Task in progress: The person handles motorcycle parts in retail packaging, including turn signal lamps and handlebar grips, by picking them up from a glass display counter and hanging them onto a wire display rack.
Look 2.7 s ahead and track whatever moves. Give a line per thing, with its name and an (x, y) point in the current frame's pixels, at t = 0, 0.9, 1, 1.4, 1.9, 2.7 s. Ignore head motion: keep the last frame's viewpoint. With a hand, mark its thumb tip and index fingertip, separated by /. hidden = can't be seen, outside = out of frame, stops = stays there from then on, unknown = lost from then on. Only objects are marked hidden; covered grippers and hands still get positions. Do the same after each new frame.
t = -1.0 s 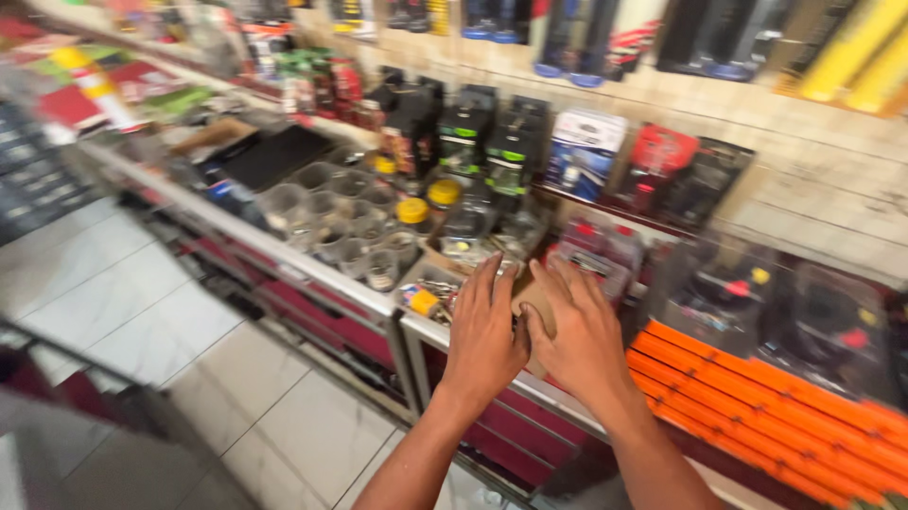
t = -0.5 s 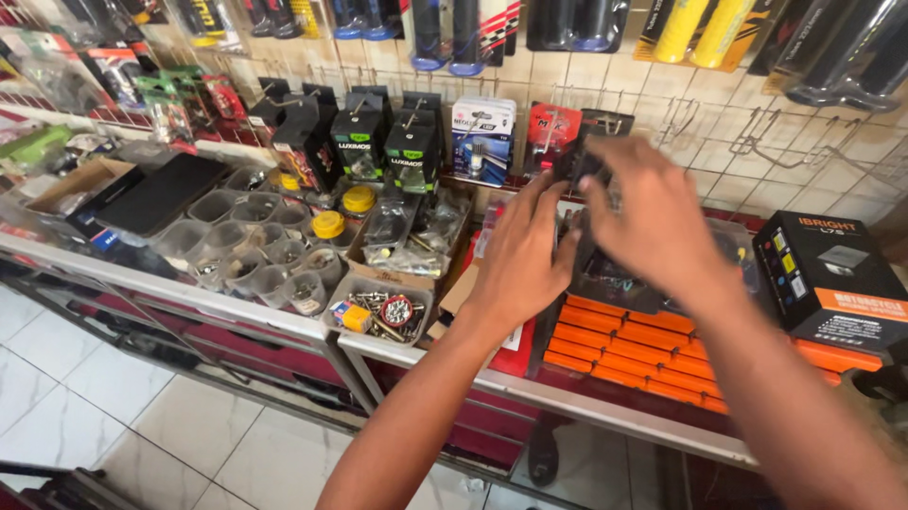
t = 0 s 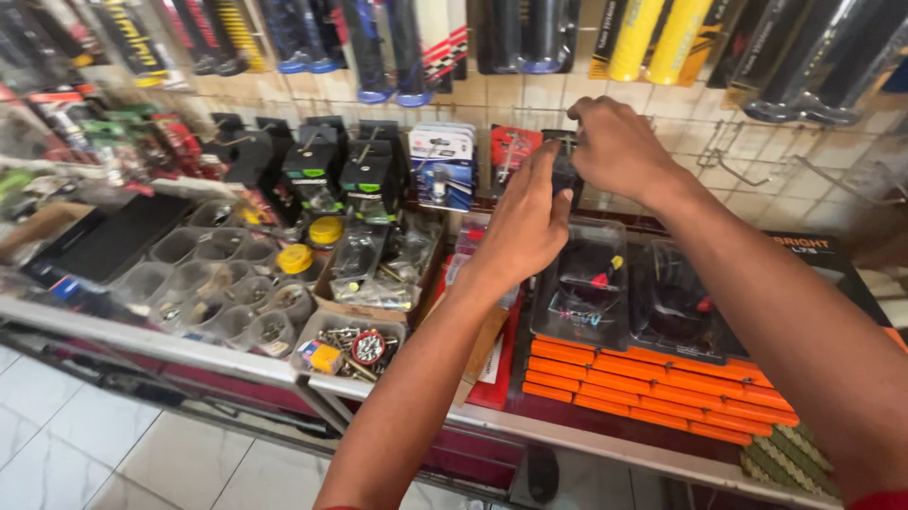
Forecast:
black retail package of small parts: (565, 167) (538, 160) stops
left hand: (563, 196)/(553, 144) (558, 153)/(546, 139) (559, 153)/(543, 134) (559, 153)/(537, 127) (564, 148)/(543, 147) (552, 144)/(549, 148)
right hand: (582, 149)/(574, 119) (564, 163)/(571, 142) (564, 160)/(570, 139) (568, 164)/(568, 148) (577, 161)/(571, 146) (566, 151)/(565, 145)

